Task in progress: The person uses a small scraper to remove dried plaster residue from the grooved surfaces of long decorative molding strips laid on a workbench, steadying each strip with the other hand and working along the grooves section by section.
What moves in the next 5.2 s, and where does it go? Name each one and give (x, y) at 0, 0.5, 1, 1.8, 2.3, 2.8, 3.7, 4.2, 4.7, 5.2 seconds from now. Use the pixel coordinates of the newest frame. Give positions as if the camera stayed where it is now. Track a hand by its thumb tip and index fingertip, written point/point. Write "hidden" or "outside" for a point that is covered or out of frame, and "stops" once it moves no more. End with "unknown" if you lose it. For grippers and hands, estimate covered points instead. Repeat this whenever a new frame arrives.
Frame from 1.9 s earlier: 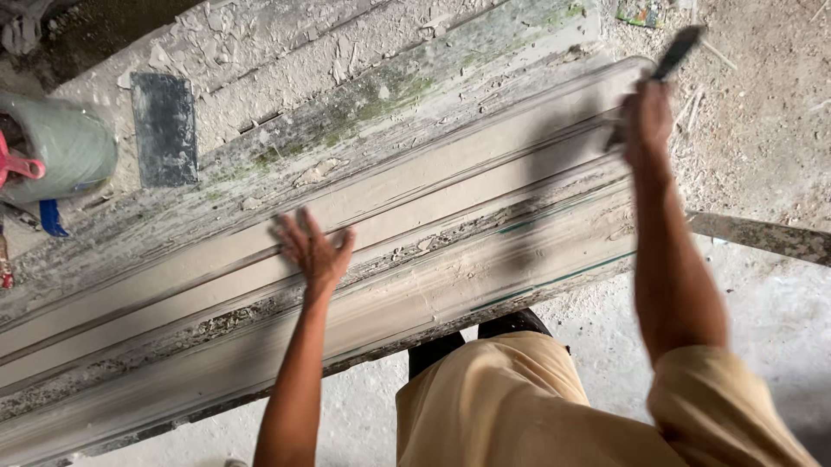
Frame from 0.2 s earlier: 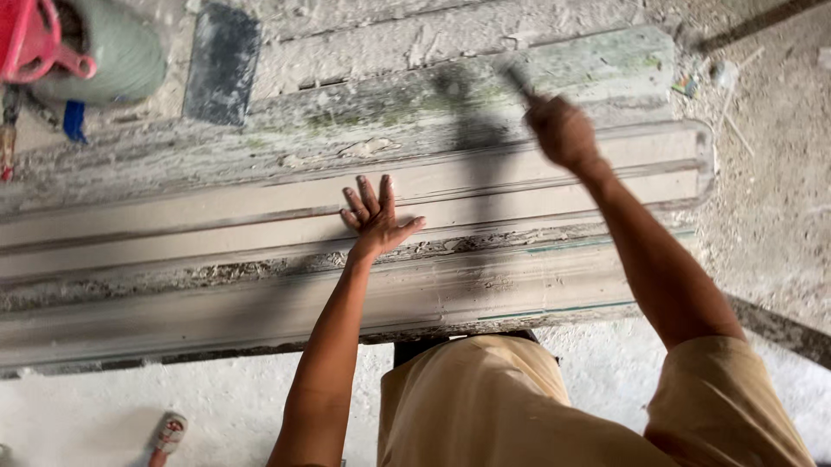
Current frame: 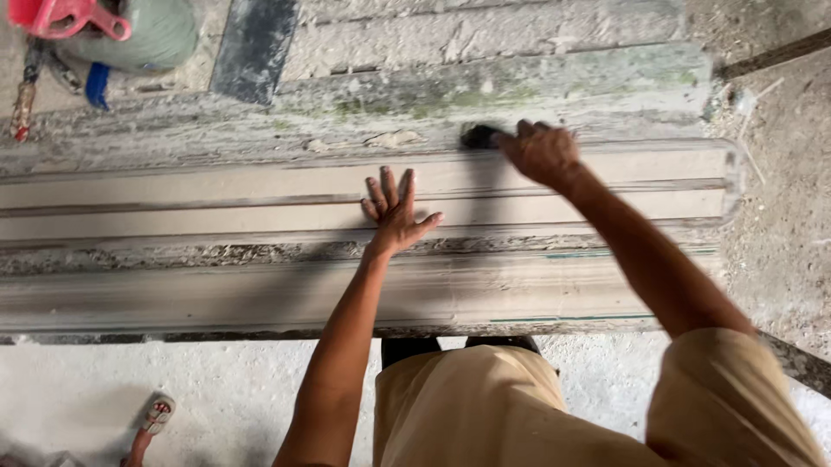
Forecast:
small dark-handled scraper: (493, 137) (342, 133) (323, 137) (504, 238) (563, 252) (602, 266) (624, 297) (663, 271) (738, 95) (779, 194)
left hand: (452, 216)/(413, 165) (343, 158)/(314, 126) (321, 146)/(276, 110) (368, 64)/(319, 39) (460, 114)/(402, 101) (462, 56)/(407, 48) (787, 92)/(787, 30) (788, 133)/(762, 88) (389, 147)/(332, 152) (491, 169)/(478, 147)
right hand: (494, 146)/(486, 130) (340, 140)/(340, 126) (320, 141)/(327, 130) (505, 259)/(512, 243) (561, 272)/(567, 257) (600, 288)/(605, 273) (621, 321)/(628, 309) (659, 286)/(668, 272) (715, 105)/(722, 103) (769, 161)/(779, 168)

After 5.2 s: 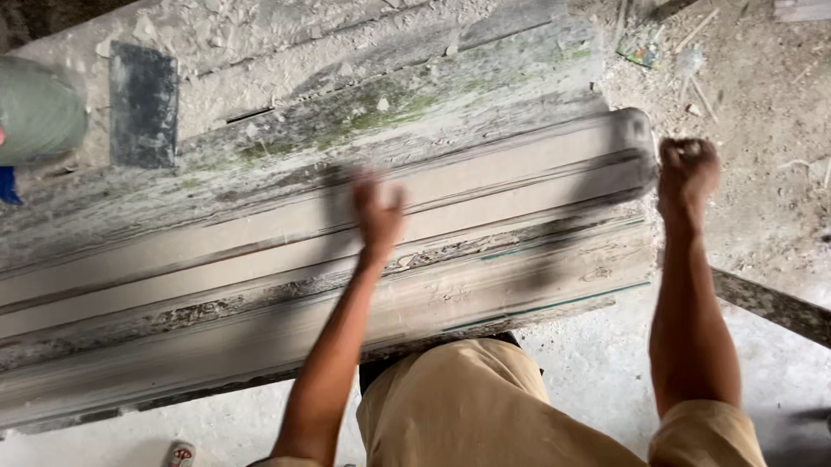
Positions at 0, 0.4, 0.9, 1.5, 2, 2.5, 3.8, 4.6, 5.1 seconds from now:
small dark-handled scraper: (678, 148) (679, 129) (558, 92) (302, 146) (268, 156) (168, 186) (168, 214) (90, 224) (73, 227)
long twin-channel molding strip with brown ribs: (318, 233) (315, 226) (210, 259) stops
left hand: (402, 178)/(383, 159) (282, 239)/(231, 249) (306, 216)/(228, 211) (328, 215)/(246, 202) (328, 232)/(278, 196) (114, 260)/(51, 245) (35, 277)/(21, 259) (47, 254)/(38, 231) (23, 252)/outside
right hand: (661, 118)/(674, 122) (635, 123)/(644, 132) (544, 101)/(535, 93) (282, 170)/(275, 168) (260, 181)/(253, 169) (151, 212)/(164, 190) (170, 224)/(162, 208) (97, 230)/(84, 224) (82, 236)/(70, 224)

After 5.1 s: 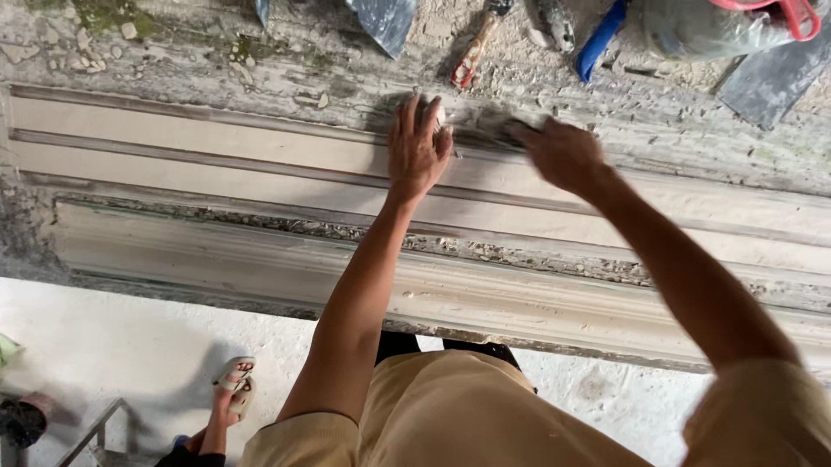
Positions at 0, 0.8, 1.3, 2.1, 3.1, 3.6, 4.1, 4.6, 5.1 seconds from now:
small dark-handled scraper: (519, 130) (242, 86) (457, 131) (76, 68) (73, 55) (63, 65) (197, 120) (330, 124) (616, 185)
left hand: (448, 129)/(437, 95) (201, 90)/(181, 61) (73, 48)/(32, 8) (40, 71)/(6, 37) (56, 23)/outside (48, 86)/(21, 43) (25, 99)/(7, 92) (252, 216)/(242, 177) (237, 201)/(222, 171)
right hand: (531, 146)/(510, 124) (257, 99)/(231, 85) (450, 140)/(459, 123) (73, 82)/(85, 78) (71, 68)/(76, 60) (73, 77)/(82, 69) (188, 129)/(190, 108) (322, 128)/(324, 114) (615, 185)/(599, 173)

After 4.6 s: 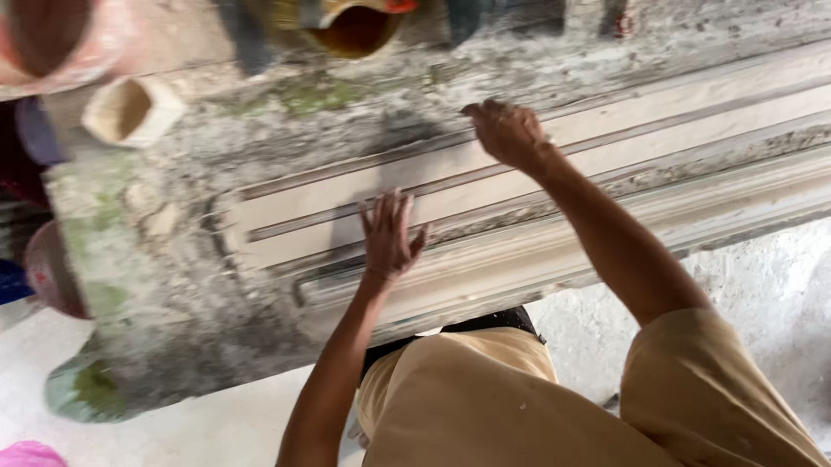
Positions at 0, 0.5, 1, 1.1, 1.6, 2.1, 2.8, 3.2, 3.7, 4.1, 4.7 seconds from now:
small dark-handled scraper: (478, 112) (727, 67) (540, 83) (476, 91) (252, 126) (283, 144) (194, 292) (190, 309) (150, 297) (135, 268) (212, 321)
left hand: (428, 226)/(405, 195) (408, 219)/(382, 199) (417, 195)/(379, 168) (416, 188)/(376, 164) (431, 194)/(398, 158) (234, 244)/(218, 235) (68, 254)/(89, 249) (147, 317)/(177, 308) (148, 312)/(188, 297) (153, 320)/(200, 310) (127, 335)/(161, 346)
right hand: (473, 117)/(465, 106) (728, 67)/(703, 65) (556, 92)/(525, 87) (491, 102)/(467, 96) (255, 139)/(240, 135) (300, 169)/(285, 138) (219, 304)/(204, 283) (220, 322)/(213, 308) (187, 318)/(155, 299) (171, 297)/(176, 282) (231, 327)/(252, 332)

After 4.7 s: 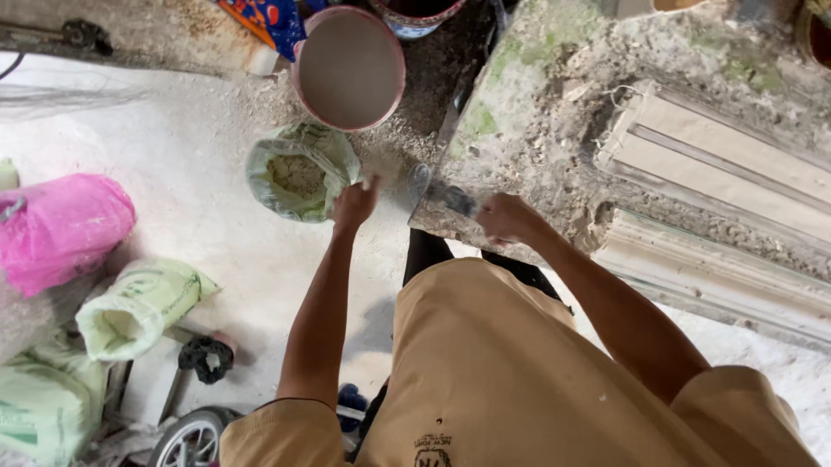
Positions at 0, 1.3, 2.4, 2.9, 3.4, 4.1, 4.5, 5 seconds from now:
small dark-handled scraper: (460, 201) (491, 154) (576, 290) (606, 283) (603, 276) (593, 274) (601, 278) (588, 286)
left hand: (371, 167)/(369, 190) (407, 178)/(405, 192) (521, 229)/(516, 213) (533, 260)/(530, 247) (526, 255)/(531, 240) (521, 257)/(526, 234) (517, 255)/(517, 232) (520, 246)/(514, 229)
right hand: (477, 217)/(488, 231) (505, 168)/(509, 187) (580, 310)/(581, 300) (617, 299)/(619, 301) (604, 285)/(601, 286) (596, 284)/(602, 270) (600, 290)/(601, 277) (592, 290)/(579, 273)

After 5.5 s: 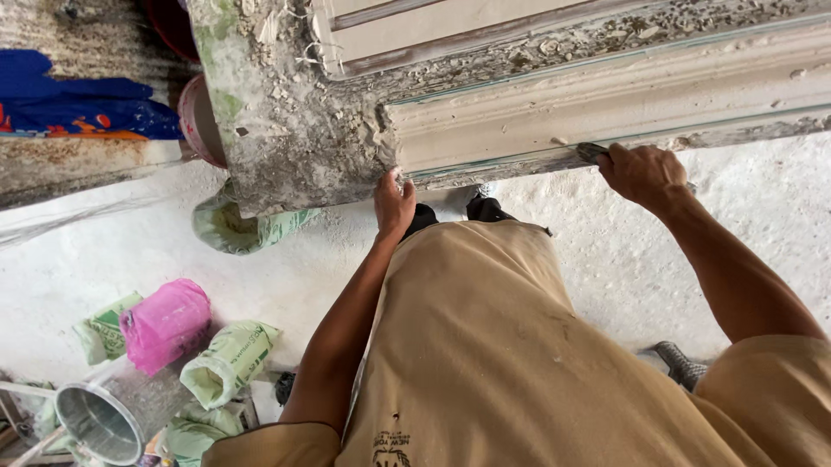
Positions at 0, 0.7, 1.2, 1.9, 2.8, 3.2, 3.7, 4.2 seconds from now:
small dark-handled scraper: (596, 154) (562, 153) (543, 199) (575, 170) (575, 201) (584, 185) (545, 174) (617, 148)
left hand: (409, 178)/(398, 165) (408, 186)/(379, 161) (408, 182)/(391, 151) (427, 182)/(409, 142) (420, 157)/(405, 122) (422, 180)/(409, 149) (438, 192)/(415, 141) (534, 177)/(508, 112)
right hand: (603, 156)/(620, 162) (565, 162)/(584, 169) (533, 187)/(531, 175) (590, 145)/(593, 144) (582, 175)/(567, 181) (598, 173)/(603, 167) (542, 167)/(554, 165) (618, 138)/(633, 135)

